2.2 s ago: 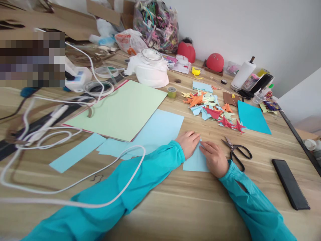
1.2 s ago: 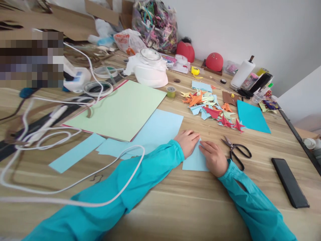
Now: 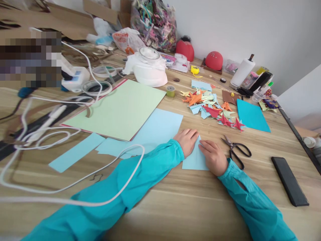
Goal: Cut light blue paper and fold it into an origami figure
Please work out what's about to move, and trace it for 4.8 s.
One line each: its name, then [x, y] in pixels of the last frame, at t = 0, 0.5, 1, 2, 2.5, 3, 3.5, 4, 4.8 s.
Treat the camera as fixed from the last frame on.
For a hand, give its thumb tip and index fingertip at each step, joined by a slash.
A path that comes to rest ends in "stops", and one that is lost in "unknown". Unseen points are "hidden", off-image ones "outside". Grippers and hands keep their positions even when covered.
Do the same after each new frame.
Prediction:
left hand: [195, 141]/[199, 134] [195, 141]/[199, 133] [196, 142]/[200, 136] [200, 146]/[200, 137] [200, 147]/[200, 138] [199, 147]/[201, 137] [200, 146]/[201, 136] [201, 147]/[200, 137] [199, 144]/[200, 141]
right hand: [205, 151]/[197, 147] [206, 151]/[197, 147] [206, 150]/[197, 147] [203, 147]/[197, 142] [199, 147]/[199, 138] [204, 162]/[204, 156] [209, 158]/[205, 149] [201, 146]/[200, 141] [199, 136]/[197, 134]

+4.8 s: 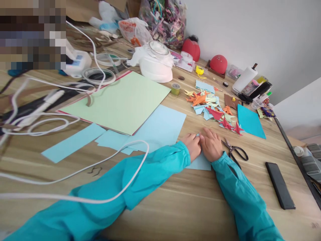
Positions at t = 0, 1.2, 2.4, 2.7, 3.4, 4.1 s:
folded light blue paper: [201, 159] [200, 155] [201, 152] [201, 152] [195, 152] [199, 154]
left hand: [199, 145]/[200, 141] [200, 141]/[201, 138] [200, 141]/[199, 141] [200, 141]/[200, 141] [192, 137]/[191, 135] [197, 146]/[202, 140]
right hand: [201, 136]/[198, 135] [202, 133]/[200, 131] [215, 165]/[208, 162] [212, 148]/[209, 143] [201, 139]/[199, 133] [203, 137]/[198, 135]

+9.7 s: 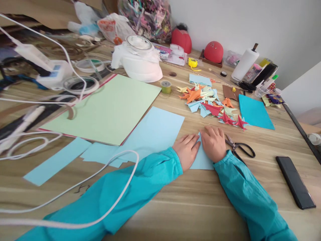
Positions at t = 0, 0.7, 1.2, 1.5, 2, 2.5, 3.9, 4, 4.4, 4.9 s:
left hand: [197, 149]/[201, 142] [199, 153]/[199, 142] [200, 153]/[199, 142] [199, 153]/[199, 142] [199, 153]/[200, 141] [200, 154]/[200, 139] [199, 154]/[199, 138] [199, 154]/[199, 138] [200, 156]/[199, 139] [195, 168]/[195, 149]

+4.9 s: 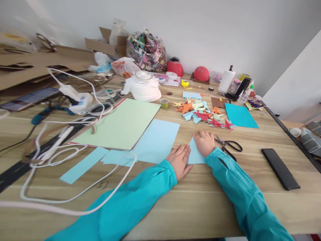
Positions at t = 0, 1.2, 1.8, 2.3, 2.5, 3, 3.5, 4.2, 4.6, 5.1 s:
folded light blue paper: [194, 153] [193, 153] [195, 152] [196, 158] [195, 158] [201, 147] [196, 156] [196, 153] [196, 157] [191, 159]
left hand: [192, 165]/[191, 149] [184, 165]/[185, 164] [197, 141]/[194, 142] [197, 140]/[193, 146] [196, 142]/[194, 147] [193, 143]/[191, 148] [199, 139]/[195, 144] [197, 138]/[195, 144] [197, 141]/[193, 147] [193, 136]/[194, 139]
right hand: [195, 138]/[193, 134] [195, 138]/[193, 134] [197, 134]/[198, 128] [194, 137]/[200, 141] [196, 135]/[200, 140] [208, 125]/[210, 132] [197, 135]/[201, 137] [195, 135]/[196, 136] [201, 130]/[202, 133] [199, 133]/[202, 135]

